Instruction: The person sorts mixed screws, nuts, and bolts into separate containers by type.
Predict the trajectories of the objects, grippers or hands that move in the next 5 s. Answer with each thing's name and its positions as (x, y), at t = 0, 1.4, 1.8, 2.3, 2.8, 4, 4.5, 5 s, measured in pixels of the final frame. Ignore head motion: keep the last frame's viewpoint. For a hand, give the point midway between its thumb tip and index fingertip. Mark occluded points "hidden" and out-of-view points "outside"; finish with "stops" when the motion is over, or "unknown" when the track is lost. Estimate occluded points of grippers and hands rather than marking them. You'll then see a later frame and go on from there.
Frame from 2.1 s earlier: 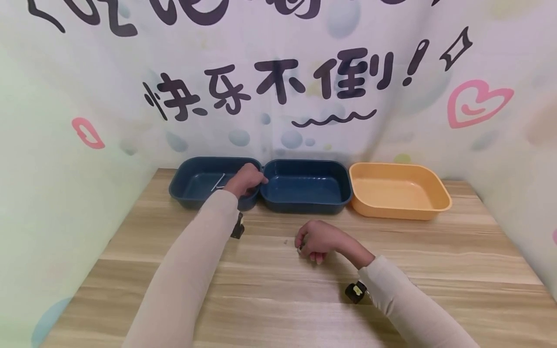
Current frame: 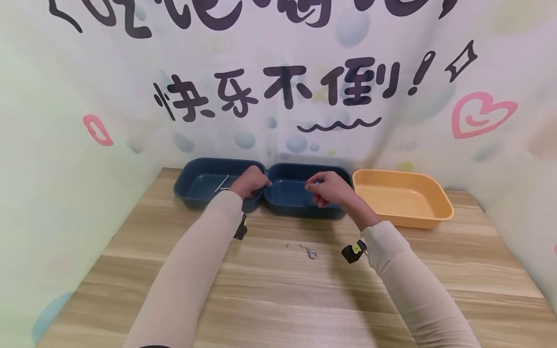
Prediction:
silver hex nut: (313, 255) (313, 255) (314, 253) (314, 254) (315, 254) (312, 195) (318, 191) (319, 192)
right hand: (305, 187) (309, 247) (310, 258) (313, 258) (313, 258) (309, 197) (315, 189) (316, 193)

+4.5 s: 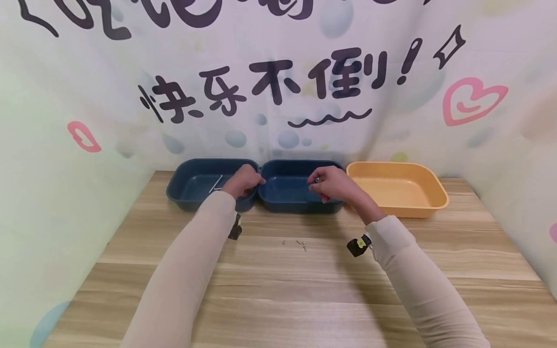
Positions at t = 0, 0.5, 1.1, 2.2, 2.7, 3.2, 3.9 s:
silver hex nut: (311, 187) (312, 188) (332, 191) stops
left hand: (259, 181) (261, 182) (260, 182) (287, 173) (277, 216) (285, 238) (283, 238)
right hand: (307, 185) (309, 189) (318, 180) (401, 155) (429, 175) (434, 184) (434, 184)

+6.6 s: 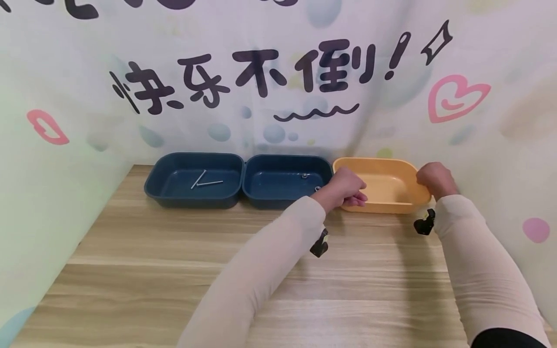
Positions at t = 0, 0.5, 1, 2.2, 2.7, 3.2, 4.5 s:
left hand: (361, 185) (359, 179) (359, 179) (311, 200) (292, 217) (289, 235) (300, 231)

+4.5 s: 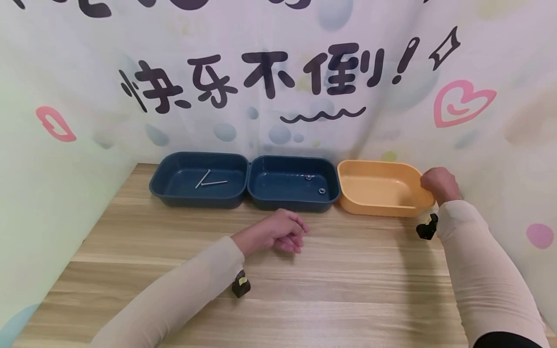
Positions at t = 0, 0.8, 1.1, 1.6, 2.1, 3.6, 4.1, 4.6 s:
left hand: (305, 233) (354, 209) (363, 198) (364, 186) (360, 184) (319, 218) (301, 240) (295, 249)

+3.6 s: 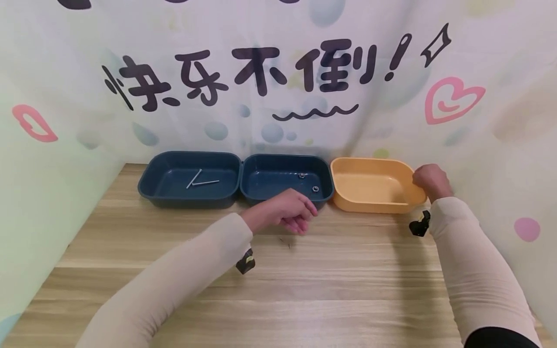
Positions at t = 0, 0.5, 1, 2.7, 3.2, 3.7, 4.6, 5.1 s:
left hand: (312, 216) (295, 239) (289, 248) (331, 223) (354, 203) (361, 178) (350, 180) (340, 188)

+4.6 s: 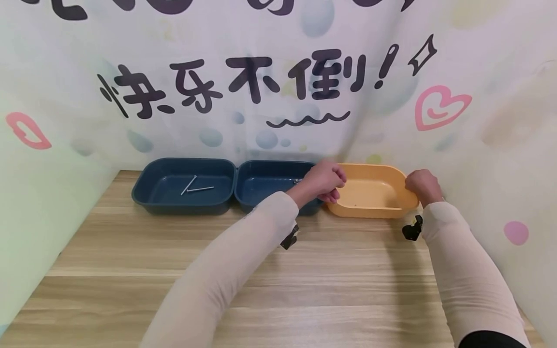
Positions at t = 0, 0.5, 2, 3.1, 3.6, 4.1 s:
left hand: (343, 184) (332, 192) (277, 245) (278, 245) (282, 238) unknown

